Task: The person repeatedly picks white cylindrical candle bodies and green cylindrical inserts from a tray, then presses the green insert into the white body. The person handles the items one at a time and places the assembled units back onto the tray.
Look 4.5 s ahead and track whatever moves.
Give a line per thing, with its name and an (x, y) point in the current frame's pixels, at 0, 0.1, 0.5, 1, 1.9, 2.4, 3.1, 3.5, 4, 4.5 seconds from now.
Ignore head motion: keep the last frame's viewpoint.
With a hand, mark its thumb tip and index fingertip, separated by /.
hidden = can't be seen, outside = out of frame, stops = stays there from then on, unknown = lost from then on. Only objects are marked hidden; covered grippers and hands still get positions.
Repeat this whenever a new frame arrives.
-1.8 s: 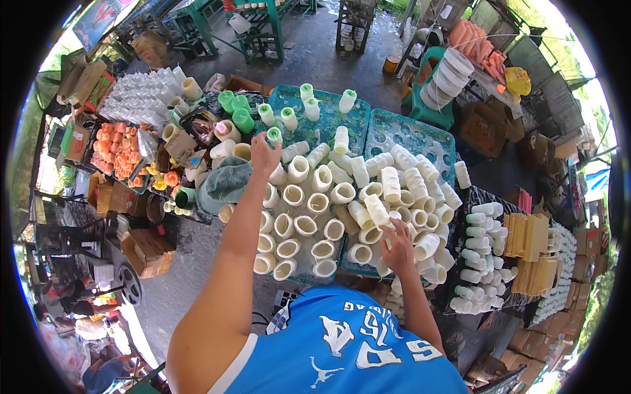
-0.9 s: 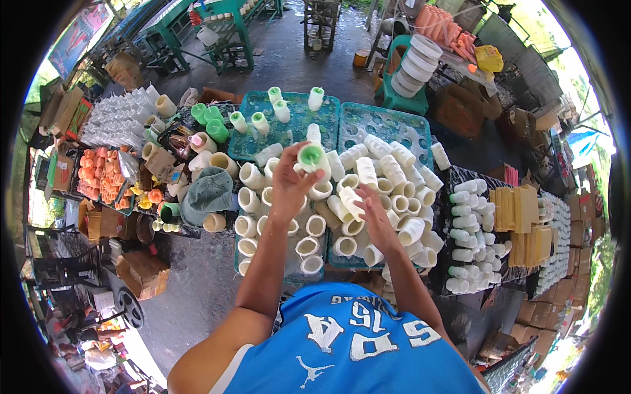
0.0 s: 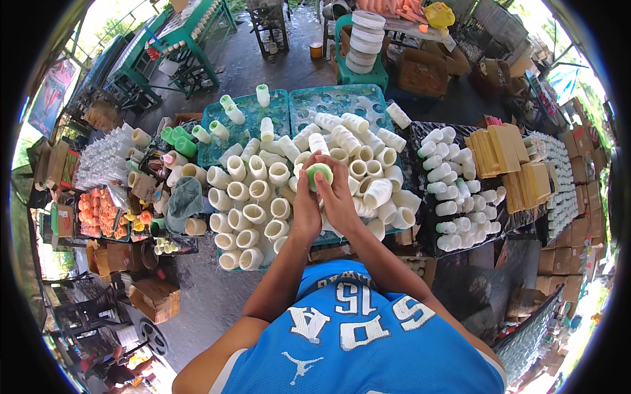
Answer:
white rubber candle mold: (319, 175) (321, 174) (337, 176) (337, 179) (347, 200) (352, 177) (385, 195) (381, 178) (376, 182) (372, 187)
white figurine candle with green base: (318, 175) (320, 175) (337, 181) (334, 184) (347, 232) (353, 199) (376, 230) (382, 208) (367, 217) (359, 220)
left hand: (301, 170)/(318, 154) (304, 168)/(320, 152) (310, 168)/(333, 156) (308, 168)/(326, 162) (321, 170)/(338, 174) (316, 161)/(336, 157) (333, 181)/(364, 175) (340, 184)/(353, 150) (329, 167)/(358, 161) (337, 166)/(353, 173)
right hand: (327, 171)/(319, 159) (334, 169)/(323, 157) (357, 170)/(344, 151) (355, 171)/(340, 163) (348, 177)/(340, 179) (357, 184)/(350, 160) (393, 199)/(388, 183) (387, 187)/(380, 157) (389, 187)/(382, 166) (386, 176)/(369, 180)

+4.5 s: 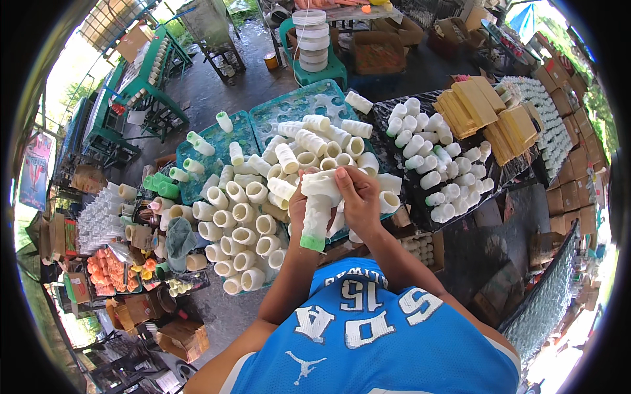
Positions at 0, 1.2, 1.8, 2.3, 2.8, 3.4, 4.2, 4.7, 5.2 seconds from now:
white rubber candle mold: (322, 185) (330, 178) (341, 200) (357, 194) (353, 193) (339, 194) (320, 212) (305, 192) (271, 175)
white figurine candle with green base: (317, 222) (455, 178) (441, 148) (442, 150) (442, 150) hidden hidden hidden hidden
left hand: (296, 173)/(313, 175) (315, 165)/(326, 165) (322, 198)/(333, 187) (347, 192)/(357, 179) (346, 199)/(337, 189) (344, 207)/(331, 194) (318, 214)/(305, 208) (311, 212)/(302, 199) (231, 196)/(231, 194)
right hand: (340, 170)/(327, 178) (445, 168)/(444, 169) (434, 154)/(441, 146) (373, 191)/(357, 191) (356, 205)/(362, 200) (346, 194)/(340, 181) (320, 222)/(311, 207) (312, 212)/(304, 208) (283, 181)/(276, 176)

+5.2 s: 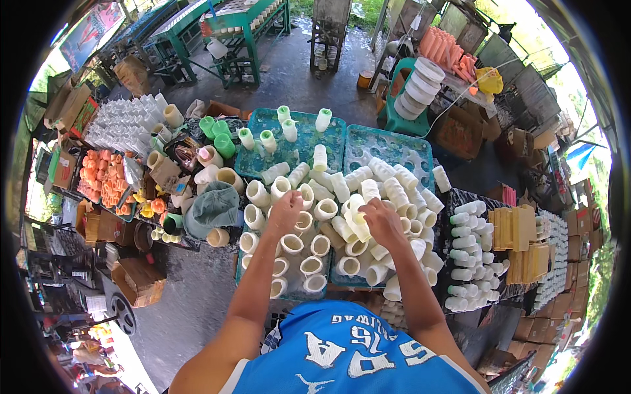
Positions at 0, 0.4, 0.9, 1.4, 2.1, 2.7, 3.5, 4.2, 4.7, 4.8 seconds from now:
white rubber candle mold: (359, 208) (340, 207) stops
white rubber candle mold: (275, 172) (275, 172) (275, 172) (274, 163) (274, 161) (385, 228) (411, 263) (423, 255) (400, 254) (406, 257)
white figurine candle with green base: hidden hidden hidden (271, 157) (273, 154) (391, 215) (429, 269) (440, 269) (412, 271) (414, 280)
left hand: (300, 199)/(299, 195) (264, 149)/(255, 146) (256, 148)/(246, 142) (275, 169)/(269, 153) (276, 165)/(269, 144) (371, 222)/(389, 199) (394, 240)/(418, 247) (413, 246)/(423, 230) (379, 237)/(395, 228) (384, 240)/(401, 232)
right hand: (367, 219)/(362, 211) (340, 233)/(340, 222) (379, 282)/(381, 273) (381, 280)/(382, 272) (381, 286)/(383, 279) (367, 247)/(395, 214) (400, 277)/(418, 245) (439, 257)/(433, 232) (424, 258)/(414, 244) (434, 260)/(422, 246)

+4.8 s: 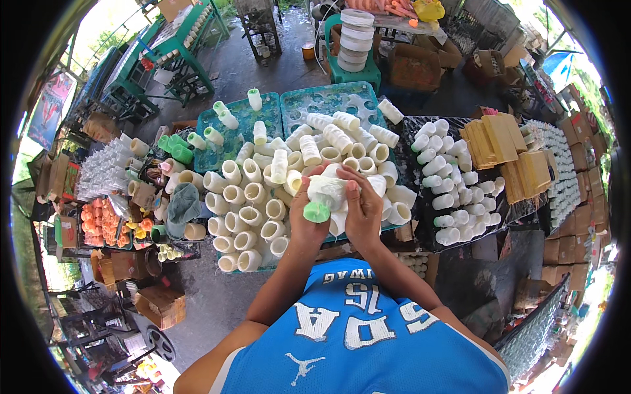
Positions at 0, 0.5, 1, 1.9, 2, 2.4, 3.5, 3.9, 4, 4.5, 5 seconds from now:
white rubber candle mold: (327, 189) (332, 206) (333, 184) (330, 180) (332, 180) (354, 181) (423, 211) (423, 219) (418, 222) (427, 235) (419, 252)
white figurine candle with green base: (319, 206) (321, 243) (333, 214) (336, 212) (340, 212) (392, 255) (464, 194) stops
left hand: (303, 180)/(323, 167) (311, 172)/(329, 183) (323, 167)/(328, 155) (309, 168)/(323, 162) (307, 158)/(328, 163) (345, 166)/(359, 164) (418, 199)/(426, 203) (424, 216)/(433, 209) (413, 222)/(423, 211) (425, 229)/(428, 219) (414, 251)/(424, 243)
right hand: (352, 181)/(339, 172) (357, 185)/(336, 193) (326, 199)/(315, 192) (331, 203)/(323, 195) (335, 206)/(327, 197) (389, 260)/(371, 246) (439, 210)/(421, 216) (429, 218)/(417, 218) (424, 222)/(416, 216) (433, 237)/(430, 249) (419, 260)/(426, 260)

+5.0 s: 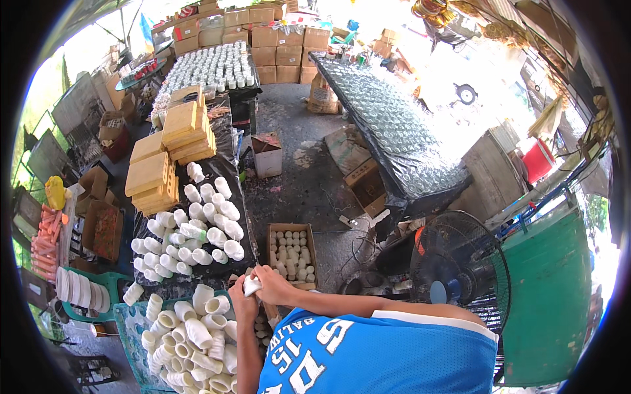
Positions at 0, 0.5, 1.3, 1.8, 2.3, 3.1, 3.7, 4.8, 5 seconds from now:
white rubber candle mold: (251, 286) (230, 297) (207, 351) (217, 393) (194, 387) stops
white rubber candle mold: outside outside outside outside outside outside outside (180, 388) (179, 379)
white figurine candle with green base: outside outside outside outside outside outside outside outside (176, 387)
left hand: (252, 289)/(244, 277) (233, 305)/(220, 285) (216, 348)/(202, 347) (220, 383)/(211, 381) outside outside outside outside/(167, 384) outside/(164, 380)
right hand: (258, 288)/(257, 280) (232, 310)/(220, 285) (217, 347)/(204, 338) (218, 382)/(209, 383) (203, 384)/(183, 377) (221, 353)/(205, 347) outside (175, 386)/(161, 375) (173, 378)/(165, 373)

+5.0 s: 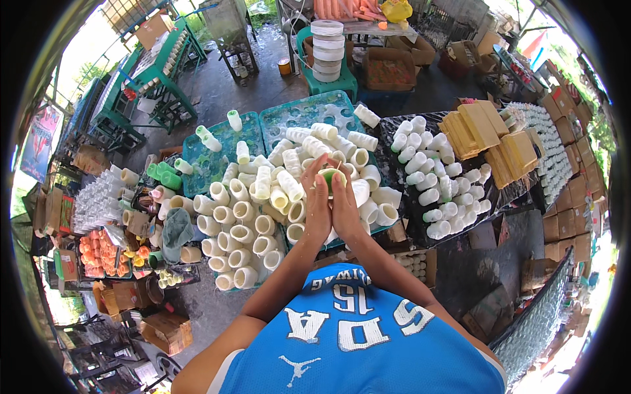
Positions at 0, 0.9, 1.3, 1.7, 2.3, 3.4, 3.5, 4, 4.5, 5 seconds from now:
white rubber candle mold: (329, 180) (321, 187) (333, 186) (341, 184) (333, 175) (334, 176) (336, 177) (334, 195) (338, 213) (345, 215)
white figurine candle with green base: (330, 180) (320, 192) (324, 203) (333, 204) (324, 193) (324, 201) (329, 205) (334, 222) (335, 240) (358, 244)
left hand: (306, 176)/(322, 160) (296, 179)/(314, 175) (309, 172)/(330, 166) (318, 170)/(337, 163) (307, 180)/(330, 158) (305, 177)/(328, 156) (309, 179)/(329, 159) (310, 180)/(329, 182) (319, 176)/(321, 204) (312, 175)/(326, 203)
right hand: (336, 176)/(327, 161) (339, 179)/(326, 173) (358, 172)/(344, 170) (364, 168)/(348, 167) (342, 183)/(343, 157) (345, 185)/(344, 155) (351, 184)/(347, 158) (353, 186)/(337, 188) (357, 176)/(348, 202) (361, 175)/(348, 202)

